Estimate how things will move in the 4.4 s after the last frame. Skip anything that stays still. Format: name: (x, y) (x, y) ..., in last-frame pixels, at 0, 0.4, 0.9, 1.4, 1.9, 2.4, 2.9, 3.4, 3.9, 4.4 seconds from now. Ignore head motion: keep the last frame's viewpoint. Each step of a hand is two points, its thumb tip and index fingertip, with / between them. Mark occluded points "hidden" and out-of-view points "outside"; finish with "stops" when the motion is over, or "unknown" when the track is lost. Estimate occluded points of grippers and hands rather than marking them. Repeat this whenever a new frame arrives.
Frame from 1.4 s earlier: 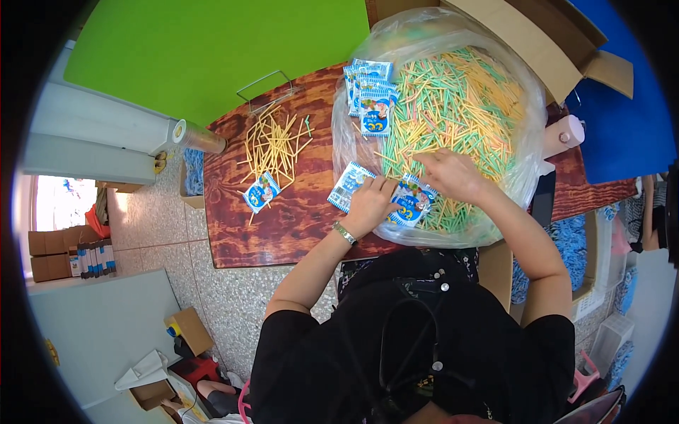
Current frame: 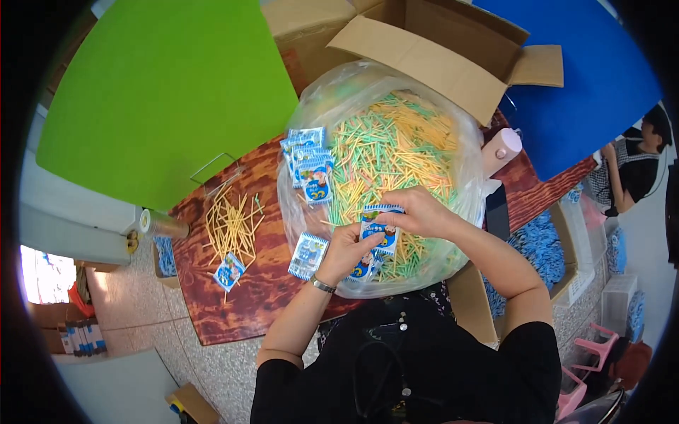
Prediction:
blue candy packet: (380, 228) (384, 202) (370, 195) (362, 196) (370, 175) (394, 155) (231, 217) (392, 226) (315, 248) (365, 237)
bunch of yellow candy sticks: hidden hidden hidden hidden (428, 133) (433, 176) (420, 167) (394, 173) (411, 157) (377, 181)
left hand: (380, 235)/(384, 233) (390, 217)/(380, 213) (374, 204)/(366, 209) (366, 207)/(364, 205) (379, 190)/(378, 178) (397, 168)/(403, 161) (239, 226)/(241, 218) (390, 239)/(395, 232) (320, 257)/(322, 250) (356, 247)/(359, 236)
right hand: (383, 220)/(388, 212) (394, 200)/(392, 188) (418, 122)/(421, 114) (417, 114)/(417, 109) (423, 124)/(418, 129) (417, 164)/(410, 173) (413, 157)/(404, 165) (387, 163)/(378, 167) (412, 140)/(402, 141) (377, 169)/(363, 169)

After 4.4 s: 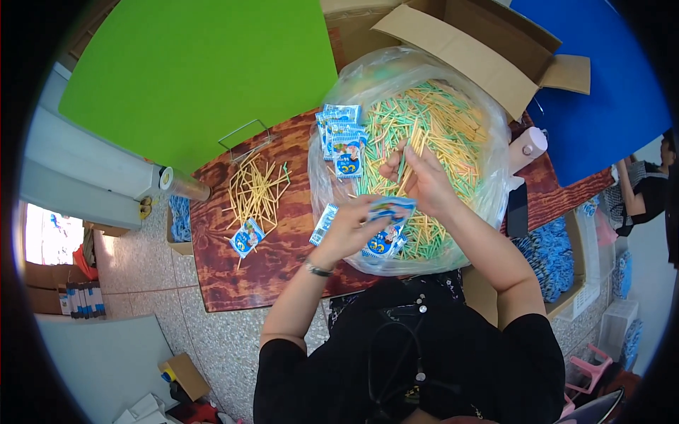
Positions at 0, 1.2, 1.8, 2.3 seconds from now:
blue candy packet: (393, 213) (405, 205) (415, 201) (349, 216)
bunch of yellow candy sticks: (412, 159) (420, 149) (411, 156) (435, 131)
left hand: (383, 221)/(387, 211) (400, 214)/(403, 205) (406, 205)/(408, 196) (345, 221)/(349, 213)
right hand: (412, 147)/(399, 146) (415, 145)/(404, 144) (407, 151)/(396, 150) (440, 125)/(428, 123)

